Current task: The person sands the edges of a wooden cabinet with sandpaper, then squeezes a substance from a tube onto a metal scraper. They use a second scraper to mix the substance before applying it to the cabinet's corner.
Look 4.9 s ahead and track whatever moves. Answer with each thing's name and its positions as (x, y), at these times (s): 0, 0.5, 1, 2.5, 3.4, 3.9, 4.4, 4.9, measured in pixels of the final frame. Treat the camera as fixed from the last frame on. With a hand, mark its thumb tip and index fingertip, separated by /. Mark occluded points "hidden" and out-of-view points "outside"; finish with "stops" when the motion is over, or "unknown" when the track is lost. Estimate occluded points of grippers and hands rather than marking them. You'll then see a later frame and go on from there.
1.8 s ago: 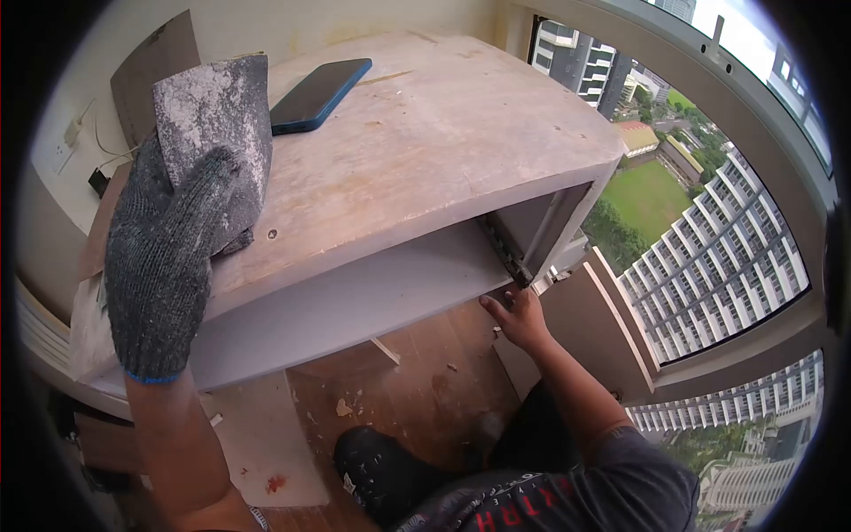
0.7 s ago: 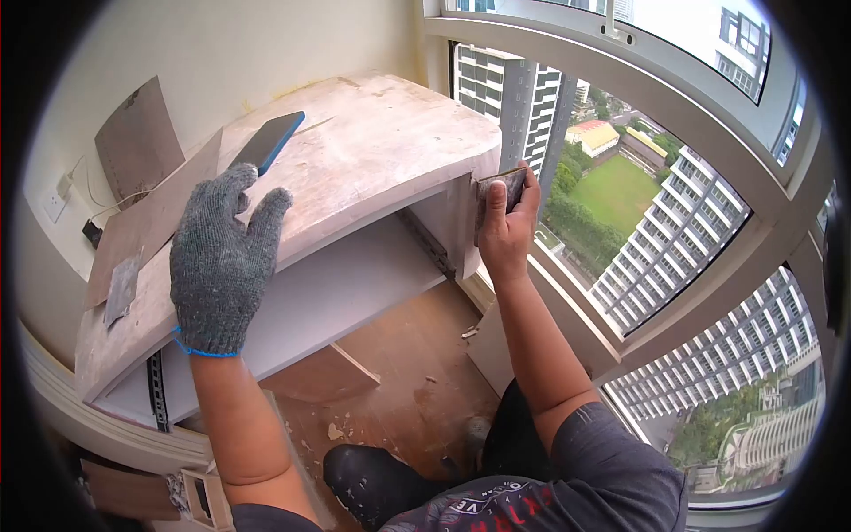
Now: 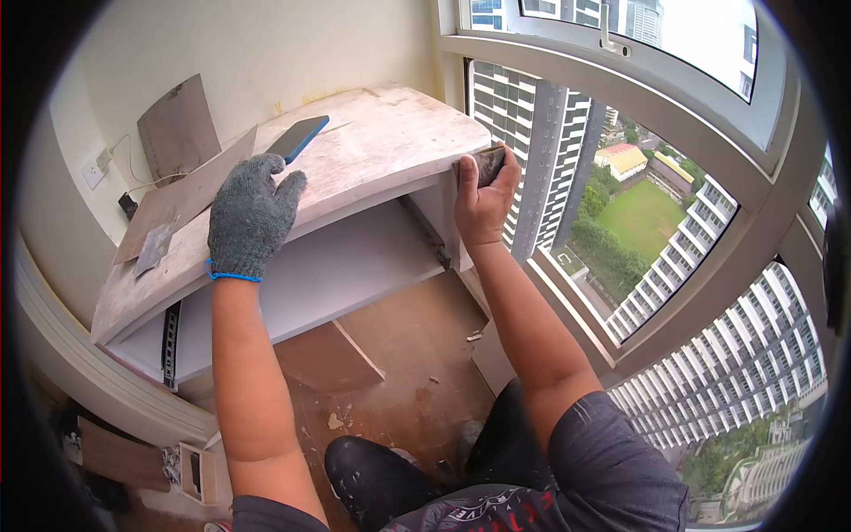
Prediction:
folded gray sandpaper pad: (485, 166) (484, 200) (488, 195) (488, 211) (485, 217) (486, 195) (481, 239) (483, 236)
right hand: (461, 159)/(504, 144) (461, 197)/(500, 177) (466, 188)/(499, 174) (468, 202)/(498, 189) (471, 214)/(496, 199) (470, 196)/(498, 177) (470, 236)/(493, 218) (467, 231)/(495, 214)

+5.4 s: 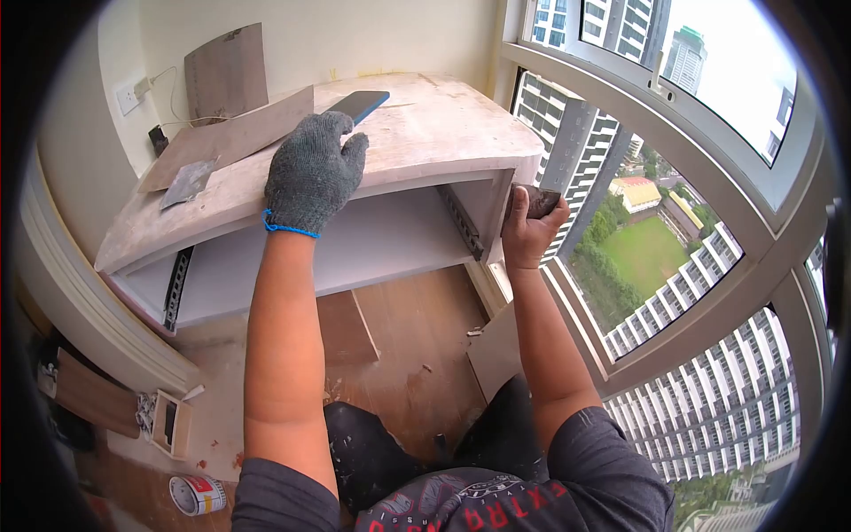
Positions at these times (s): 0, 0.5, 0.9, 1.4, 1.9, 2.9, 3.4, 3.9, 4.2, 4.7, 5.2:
folded gray sandpaper pad: (537, 202) (507, 224) (507, 221) (514, 206) (505, 245) (493, 269) (492, 262) (501, 251) (496, 251) (487, 252) (483, 255)
right hand: (519, 190)/(550, 193) (495, 214)/(513, 224) (496, 209)/(511, 220) (499, 200)/(516, 214) (492, 237)/(510, 250) (484, 266)/(498, 269) (514, 239)/(511, 253) (528, 239)/(496, 253) (526, 237)/(492, 248) (518, 242)/(489, 251) (512, 239)/(486, 243)

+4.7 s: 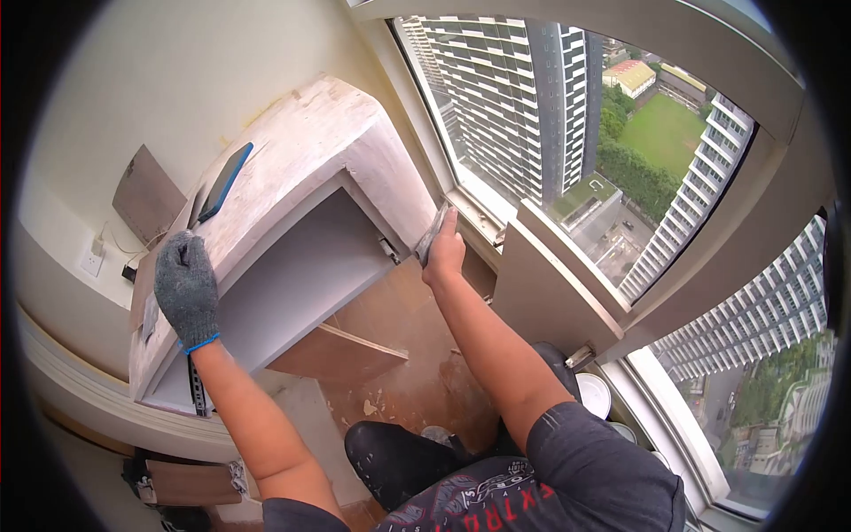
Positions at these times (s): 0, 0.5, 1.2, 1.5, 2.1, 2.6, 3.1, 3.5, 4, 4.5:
folded gray sandpaper pad: (431, 234) (426, 240) (431, 212) (430, 209) (428, 204) (402, 158) (368, 100) (359, 150) (349, 152) (359, 97)
right hand: (456, 210)/(439, 229) (448, 209)/(430, 222) (429, 196)/(454, 176) (410, 217)/(432, 184) (427, 204)/(430, 186) (397, 148)/(408, 130) (352, 110)/(379, 88) (329, 173)/(377, 119) (318, 174)/(367, 122) (352, 102)/(370, 87)

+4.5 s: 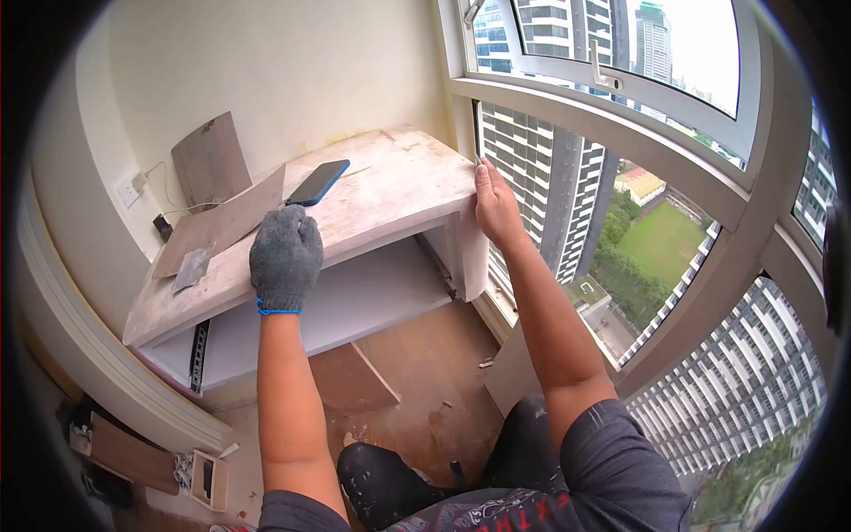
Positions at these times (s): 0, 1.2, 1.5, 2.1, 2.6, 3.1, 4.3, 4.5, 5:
folded gray sandpaper pad: (479, 165) (491, 190) (490, 221) (482, 358) (467, 329) (438, 192) (428, 234) (442, 237) (482, 256)
left hand: (308, 219)/(301, 222) (308, 219)/(302, 216) (309, 218)/(303, 217) (473, 381)/(475, 351) (456, 330)/(465, 301) (451, 207)/(422, 190) (458, 223)/(435, 230) (463, 234)/(435, 242) (480, 263)/(468, 259)
right hand: (480, 168)/(482, 160) (487, 195)/(477, 186) (491, 213)/(478, 211) (495, 352)/(482, 334) (493, 340)/(455, 358) (504, 341)/(494, 353) (494, 353)/(494, 364) (491, 354)/(490, 364) (500, 277)/(496, 260)

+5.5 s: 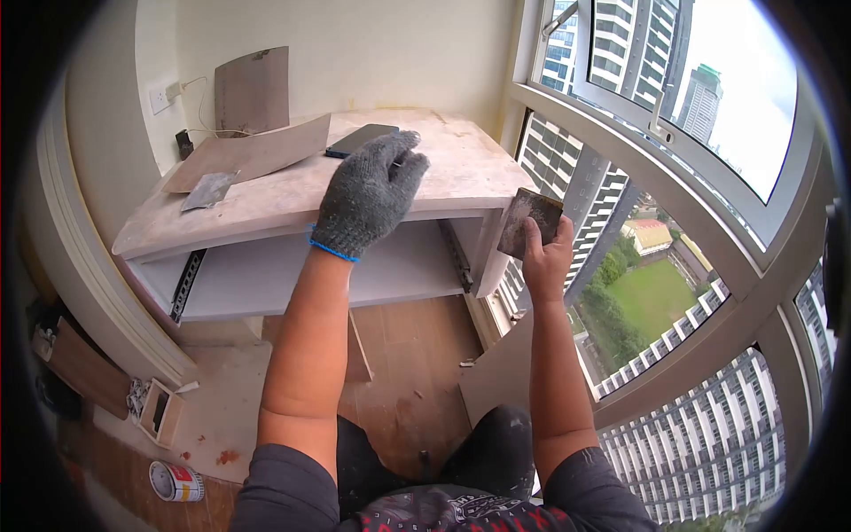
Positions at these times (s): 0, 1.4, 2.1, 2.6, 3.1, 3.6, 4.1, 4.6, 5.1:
folded gray sandpaper pad: (529, 223) (522, 232) (519, 237) (527, 203) (522, 215) (502, 239) (501, 276) (481, 240) (487, 250)
left hand: (424, 160)/(410, 139) (384, 161)/(384, 151) (382, 163)/(382, 149) (377, 156)/(377, 144) (375, 152)/(379, 145) (374, 152)/(375, 146) (385, 176)/(379, 162) (484, 262)/(476, 231) (493, 273)/(485, 234)
right hand: (530, 220)/(544, 211) (509, 222)/(536, 220) (513, 223)/(539, 223) (515, 193)/(546, 195) (501, 207)/(539, 203) (491, 232)/(508, 246) (499, 264)/(507, 278) (520, 187)/(525, 182) (508, 172)/(501, 171)

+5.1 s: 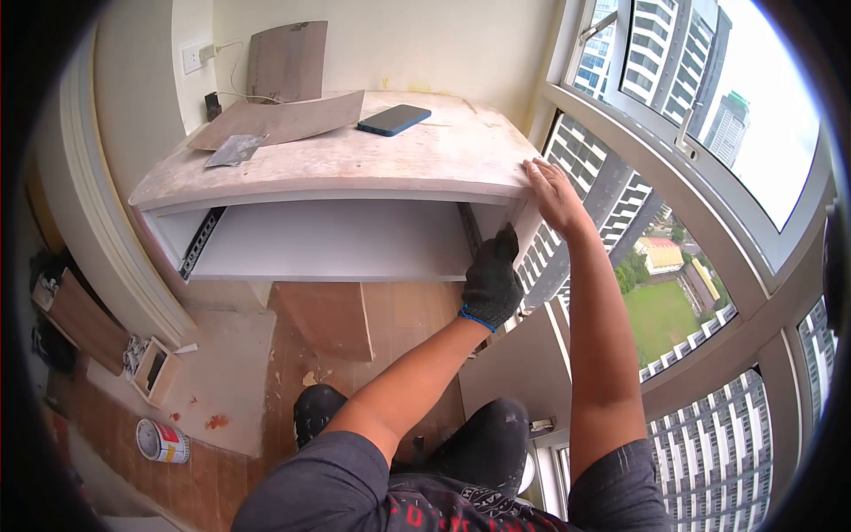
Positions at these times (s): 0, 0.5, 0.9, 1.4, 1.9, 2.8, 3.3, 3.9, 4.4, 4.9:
folded gray sandpaper pad: (507, 239) (504, 243) (502, 249) (519, 223) (503, 248) (513, 228) (500, 258) (511, 259) (481, 296) (491, 283)
left hand: (509, 263)/(507, 223) (506, 269)/(507, 234) (504, 270)/(505, 240) (520, 249)/(523, 213) (507, 266)/(505, 229) (515, 261)/(510, 228) (502, 280)/(499, 247) (513, 284)/(513, 250) (487, 312)/(482, 291) (492, 299)/(490, 273)

